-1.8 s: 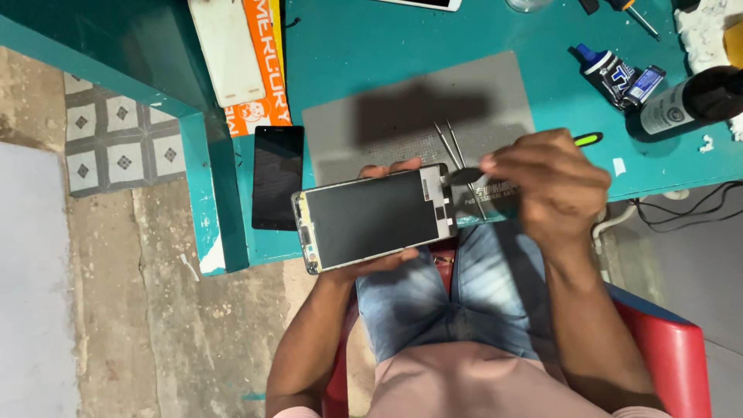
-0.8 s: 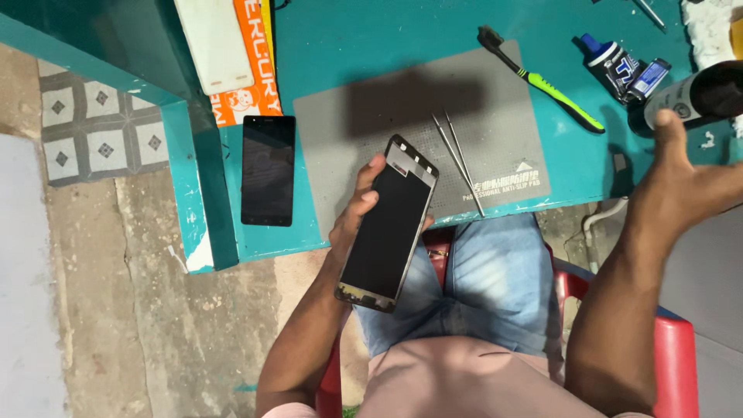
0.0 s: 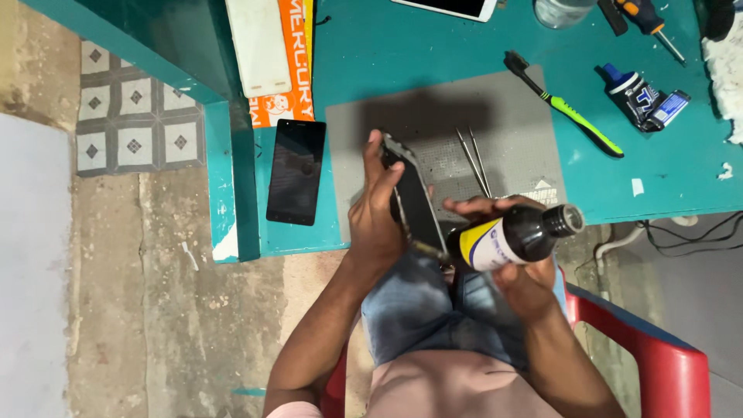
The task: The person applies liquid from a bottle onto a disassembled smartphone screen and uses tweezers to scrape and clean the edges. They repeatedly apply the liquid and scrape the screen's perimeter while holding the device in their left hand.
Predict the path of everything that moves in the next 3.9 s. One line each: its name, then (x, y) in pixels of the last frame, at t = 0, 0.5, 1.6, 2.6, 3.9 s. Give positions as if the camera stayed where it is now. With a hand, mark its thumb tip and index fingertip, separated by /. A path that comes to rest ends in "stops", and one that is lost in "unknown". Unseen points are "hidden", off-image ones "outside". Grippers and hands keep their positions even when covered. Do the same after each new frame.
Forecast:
disassembled smartphone: (413, 200) (431, 201) (438, 251) (447, 269) (444, 267)
dark bottle with label: (511, 237) (526, 247) (574, 185) (587, 156) (580, 165)
left hand: (428, 187)/(395, 167) (386, 220)/(389, 132) (430, 353)/(403, 164) (420, 371)/(425, 182) (420, 368)/(422, 180)
right hand: (504, 274)/(500, 208) (532, 274)/(504, 205) (546, 195)/(597, 149) (574, 187)/(563, 150) (566, 183)/(554, 163)

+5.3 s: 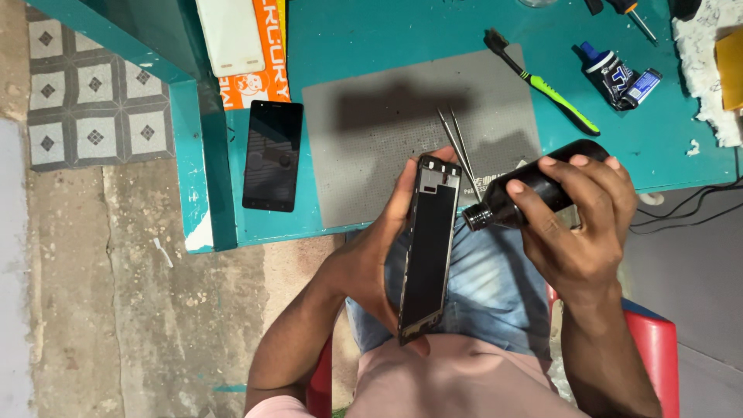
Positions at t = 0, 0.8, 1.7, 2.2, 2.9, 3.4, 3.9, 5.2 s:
disassembled smartphone: (430, 248) (425, 233) (418, 217) (408, 201) (400, 179) (399, 182) (395, 179) (396, 162)
dark bottle with label: (539, 186) (521, 215) (511, 238) (581, 211) (655, 101) stops
metal tweezers: (461, 153) (461, 153) (461, 153) (461, 153) (461, 153) (469, 159) (531, 169) (488, 235)
left hand: (414, 357)/(403, 165) (418, 341)/(396, 152) (419, 326)/(382, 143) (429, 295)/(364, 126) (423, 248)/(364, 120) (425, 249)/(363, 123) (424, 250)/(360, 122) (424, 231)/(365, 102)
right hand: (530, 197)/(512, 188) (509, 227)/(498, 220) (501, 250)/(490, 246) (542, 216)/(593, 186) (544, 176)/(565, 161) (473, 175)/(487, 169) (525, 178)/(551, 153) (466, 241)/(472, 216)

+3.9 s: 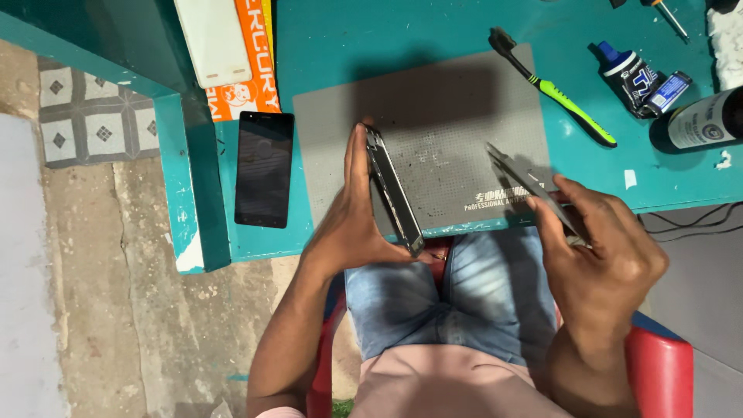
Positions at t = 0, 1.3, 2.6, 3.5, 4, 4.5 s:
disassembled smartphone: (394, 189) (395, 171) (395, 167) (398, 168) (396, 164) (402, 162)
metal tweezers: (535, 194) (490, 256) (482, 250) (463, 239) (463, 223) (466, 212)
left hand: (425, 263)/(353, 130) (426, 243)/(360, 108) (426, 241)/(358, 107) (428, 241)/(364, 102) (428, 238)/(355, 102) (431, 236)/(365, 100)
right hand: (533, 198)/(563, 173) (469, 256)/(476, 231) (457, 248)/(462, 226) (441, 235)/(446, 219) (444, 220)/(447, 211) (448, 214)/(451, 203)

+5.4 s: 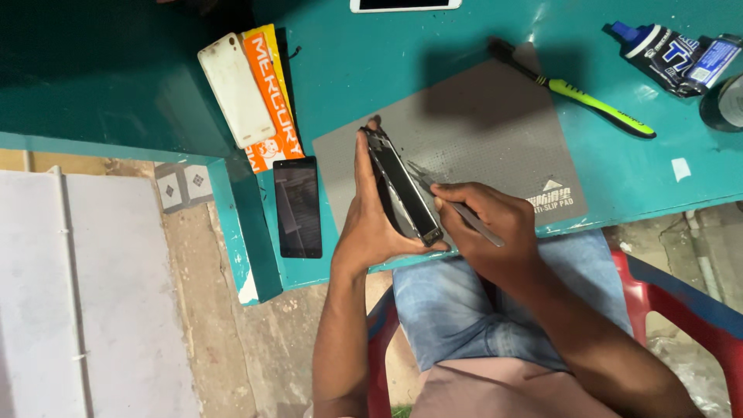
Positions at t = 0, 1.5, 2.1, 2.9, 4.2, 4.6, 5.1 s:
metal tweezers: (455, 206) (429, 192) (469, 244) (489, 278) (503, 278) (496, 276) (488, 279)
right hand: (442, 204)/(438, 186) (420, 191)/(418, 176) (455, 243)/(455, 230) (471, 270)/(476, 264) (484, 276)/(486, 253) (483, 274)/(485, 258) (471, 270)/(476, 257)

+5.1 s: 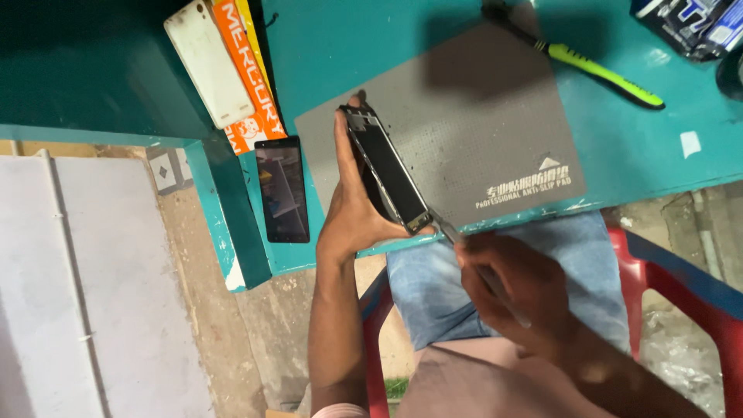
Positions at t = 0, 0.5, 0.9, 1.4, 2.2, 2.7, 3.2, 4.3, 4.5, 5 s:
metal tweezers: (477, 266) (472, 258) (475, 262) (474, 261) (455, 237) (469, 249) (481, 250) (471, 261) (425, 181) (420, 179)
right hand: (461, 256)/(464, 244) (458, 256)/(458, 244) (454, 252)/(459, 243) (454, 255)/(459, 248) (437, 233)/(445, 230) (452, 247)/(456, 241) (463, 250)/(463, 241) (453, 254)/(453, 242) (414, 185)/(411, 170) (411, 183)/(406, 165)

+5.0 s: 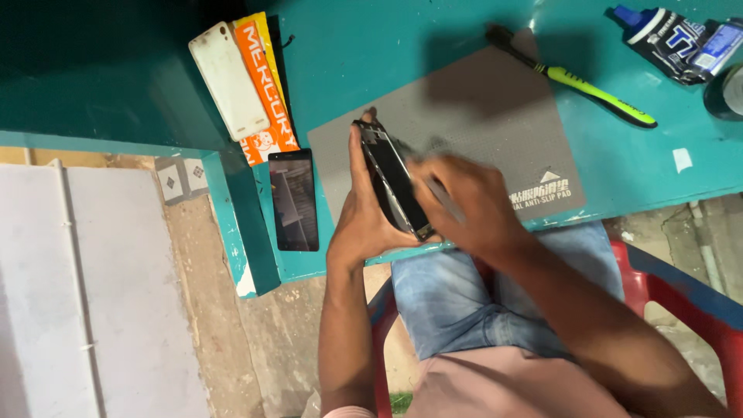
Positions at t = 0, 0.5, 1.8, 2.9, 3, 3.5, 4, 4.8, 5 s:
metal tweezers: (430, 181) (441, 201) (439, 195) (439, 190) (467, 240) (441, 198) (434, 176) (492, 277) (433, 182)
right hand: (420, 186)/(416, 168) (429, 202)/(428, 187) (434, 206)/(431, 190) (436, 206)/(432, 184) (447, 233)/(448, 220) (432, 201)/(428, 183) (426, 177)/(421, 162) (471, 270)/(474, 253) (422, 182)/(418, 165)

